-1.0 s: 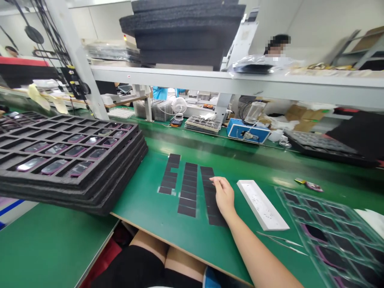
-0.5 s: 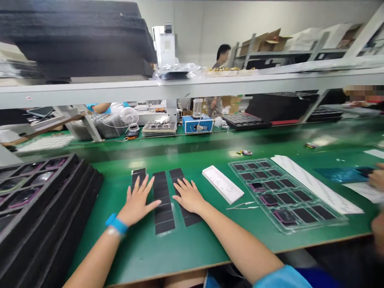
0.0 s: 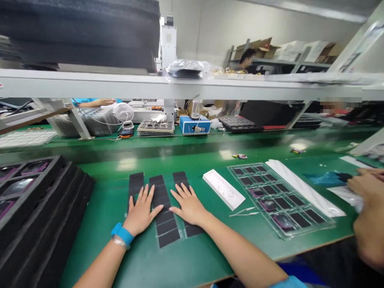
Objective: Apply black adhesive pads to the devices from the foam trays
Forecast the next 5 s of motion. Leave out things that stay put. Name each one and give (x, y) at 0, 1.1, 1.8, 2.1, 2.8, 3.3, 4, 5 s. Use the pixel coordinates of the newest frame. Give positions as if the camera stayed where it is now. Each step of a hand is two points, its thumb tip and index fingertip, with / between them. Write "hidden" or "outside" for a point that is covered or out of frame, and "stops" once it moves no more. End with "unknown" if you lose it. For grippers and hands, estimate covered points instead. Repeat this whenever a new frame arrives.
purple device with yellow-edged battery: (241, 156) (230, 153) (161, 211) (160, 207) (161, 208) (160, 206) (161, 205) (163, 211)
left hand: (162, 203)/(156, 185) (162, 217)/(159, 196) (158, 211)/(167, 201) (159, 215)/(163, 195) (161, 216)/(163, 196) (159, 210)/(161, 195) (160, 209)/(160, 194) (163, 214)/(167, 199)
right hand: (171, 207)/(171, 189) (228, 149)/(232, 152) (162, 218)/(156, 206) (166, 209)/(164, 208) (164, 211)/(164, 212) (181, 194)/(179, 197) (169, 202)/(167, 204) (166, 203)/(163, 206)

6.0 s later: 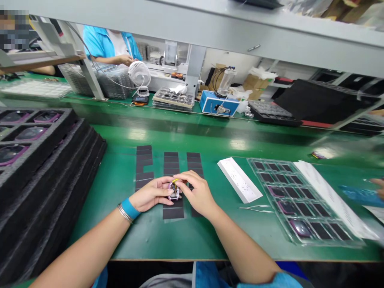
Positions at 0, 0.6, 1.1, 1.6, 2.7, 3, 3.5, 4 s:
purple device with yellow-edged battery: (174, 191) (164, 178) (169, 177) (169, 179) (170, 184) (169, 185) (172, 185) (172, 182)
left hand: (174, 192)/(178, 182) (168, 175)/(170, 171) (171, 174)/(172, 169) (172, 175)/(172, 170) (177, 181)/(179, 176) (176, 180)/(178, 176) (177, 187)/(179, 178) (172, 178)/(175, 170)
right hand: (178, 182)/(173, 179) (183, 180)/(180, 181) (180, 185)/(178, 183) (180, 184)/(178, 186) (173, 187)/(177, 185) (174, 187)/(175, 187) (179, 176)/(177, 177) (173, 183)/(170, 182)

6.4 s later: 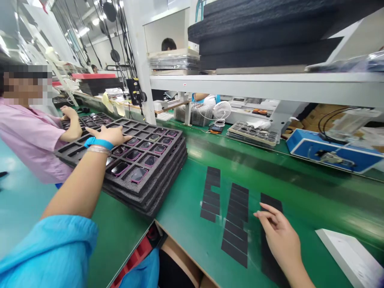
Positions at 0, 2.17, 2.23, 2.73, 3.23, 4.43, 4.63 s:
purple device with yellow-edged battery: hidden hidden hidden (311, 195) (254, 199) (259, 203) (261, 203)
left hand: (138, 132)/(125, 128) (236, 219)/(239, 198) (236, 219)/(238, 199) (243, 223)/(241, 192) (244, 212)/(248, 196) (243, 221)/(241, 196) (243, 220)/(241, 196)

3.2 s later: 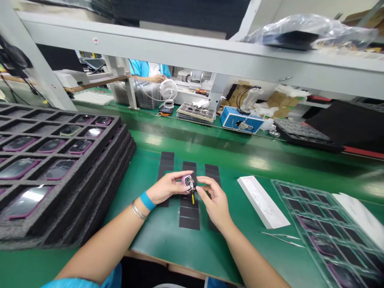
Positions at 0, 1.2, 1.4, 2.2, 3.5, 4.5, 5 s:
purple device with yellow-edged battery: (188, 183) (188, 188) (189, 189) (187, 186) (190, 189) (186, 183) (192, 196)
left hand: (189, 190)/(193, 173) (188, 200)/(186, 176) (189, 199)/(187, 176) (185, 192)/(187, 177) (190, 195)/(191, 181) (186, 185)/(186, 176) (195, 196)/(195, 190)
right hand: (197, 188)/(196, 182) (193, 194)/(192, 194) (192, 194)/(192, 195) (223, 181)/(220, 180) (200, 188)/(198, 188) (194, 195)/(192, 187) (199, 190)/(193, 182)

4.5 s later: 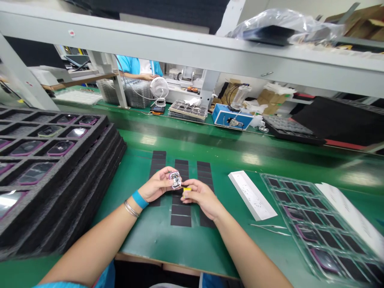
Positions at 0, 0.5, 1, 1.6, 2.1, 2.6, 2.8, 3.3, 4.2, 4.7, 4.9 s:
purple device with yellow-edged battery: (176, 181) (182, 193) (176, 182) (177, 183) (177, 182) (180, 188) (179, 188) (179, 189) (181, 189) (179, 186) (179, 183)
left hand: (176, 183)/(176, 174) (185, 193)/(185, 187) (179, 179)/(178, 178) (179, 181)/(179, 178) (179, 180)/(178, 176) (184, 185)/(185, 180) (185, 185)/(185, 181) (185, 185)/(185, 182) (186, 190)/(187, 183) (180, 186)/(184, 179) (181, 182)/(183, 176)
right hand: (184, 192)/(183, 184) (189, 186)/(183, 179) (189, 189)/(185, 190) (186, 190)/(185, 193) (189, 187)/(188, 190) (184, 191)/(187, 190) (184, 191)/(187, 189) (184, 191)/(185, 190) (187, 182)/(186, 182) (183, 188)/(177, 188) (182, 188)/(177, 186)

